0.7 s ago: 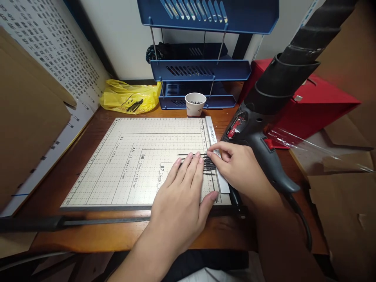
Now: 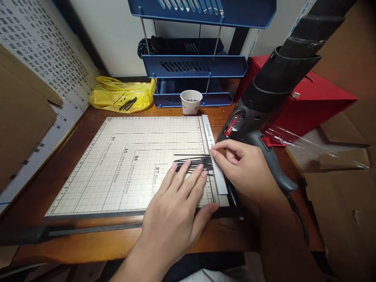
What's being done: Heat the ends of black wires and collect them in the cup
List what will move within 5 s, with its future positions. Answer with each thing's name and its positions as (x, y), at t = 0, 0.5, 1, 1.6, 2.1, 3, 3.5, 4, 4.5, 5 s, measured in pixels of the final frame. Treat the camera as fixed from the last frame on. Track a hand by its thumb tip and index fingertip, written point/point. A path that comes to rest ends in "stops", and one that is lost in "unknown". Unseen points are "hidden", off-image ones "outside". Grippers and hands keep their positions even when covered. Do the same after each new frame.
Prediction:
left hand: (213, 201)/(208, 174) (206, 184)/(204, 157) (210, 175)/(202, 149) (221, 186)/(212, 159) (225, 182)/(206, 154) (213, 186)/(200, 154) (210, 190)/(197, 160) (210, 191)/(198, 160) (216, 198)/(201, 160) (223, 199)/(205, 159)
right hand: (215, 152)/(213, 156) (212, 153)/(209, 156) (214, 152)/(211, 153) (215, 149)/(213, 152) (216, 150)/(213, 153) (212, 151)/(209, 153) (206, 156)/(205, 160) (207, 156)/(205, 159) (209, 156)/(206, 161) (212, 149)/(211, 154)

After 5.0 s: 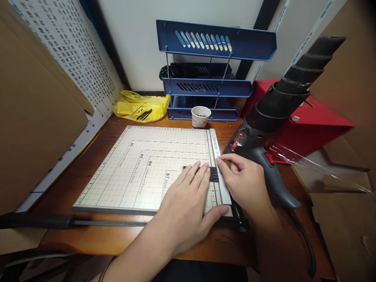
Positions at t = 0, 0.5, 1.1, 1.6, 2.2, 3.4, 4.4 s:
left hand: (227, 208)/(211, 169) (228, 202)/(212, 166) (212, 187)/(206, 160) (207, 180)/(205, 157) (210, 184)/(206, 159) (211, 185)/(209, 161) (211, 185)/(210, 162)
right hand: (218, 160)/(217, 165) (220, 160)/(219, 165) (220, 168)/(215, 166) (215, 174)/(210, 169) (222, 186)/(213, 174) (219, 194)/(212, 174) (218, 191)/(213, 168)

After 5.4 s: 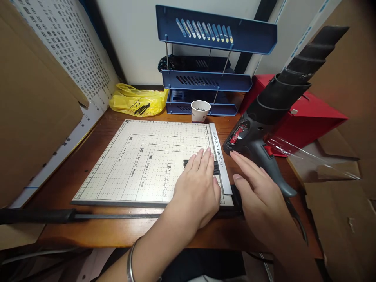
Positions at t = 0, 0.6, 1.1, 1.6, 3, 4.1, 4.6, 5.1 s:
left hand: (218, 178)/(214, 154) (218, 183)/(214, 155) (215, 190)/(212, 166) (214, 190)/(213, 167) (219, 184)/(216, 163) (209, 176)/(206, 152) (212, 174)/(208, 152) (211, 173)/(208, 152)
right hand: (238, 173)/(226, 155) (233, 164)/(230, 149) (216, 163)/(219, 143) (216, 157)/(218, 140) (224, 159)/(233, 138) (217, 162)/(212, 160) (216, 162)/(212, 163) (215, 161)/(212, 165)

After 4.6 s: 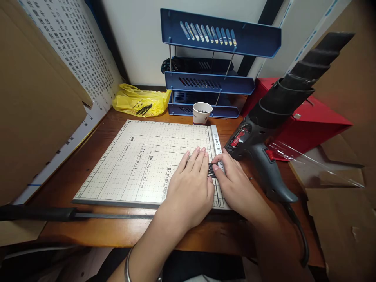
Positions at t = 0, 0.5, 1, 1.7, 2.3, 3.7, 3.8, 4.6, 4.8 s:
bundle of short black wires: (208, 169) (209, 170) (209, 170) (201, 168) (201, 168) (208, 171) (208, 171) (201, 170) (200, 169)
left hand: (212, 176)/(209, 154) (211, 176)/(208, 154) (211, 177)/(210, 154) (210, 199)/(212, 173) (211, 194)/(210, 167) (214, 184)/(209, 160) (214, 184)/(210, 160) (219, 188)/(214, 161) (217, 187)/(214, 162)
right hand: (216, 165)/(212, 166) (216, 164)/(212, 168) (216, 165)/(214, 168) (219, 168)/(214, 160) (218, 163)/(213, 164) (220, 171)/(217, 156) (219, 171)/(216, 155) (220, 173)/(222, 152) (216, 178)/(219, 152)

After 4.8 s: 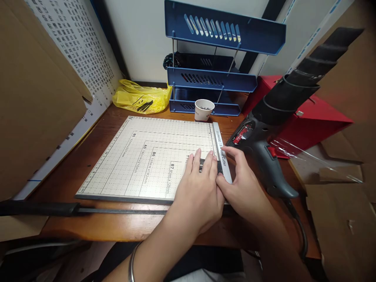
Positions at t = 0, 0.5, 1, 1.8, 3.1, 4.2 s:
left hand: (219, 183)/(216, 159) (211, 184)/(205, 156) (208, 184)/(203, 159) (194, 185)/(187, 157) (207, 186)/(201, 159) (218, 181)/(210, 156)
right hand: (219, 174)/(221, 149) (216, 169)/(227, 143) (215, 168)/(223, 142) (257, 156)/(264, 144) (213, 160)/(226, 137) (262, 161)/(272, 144)

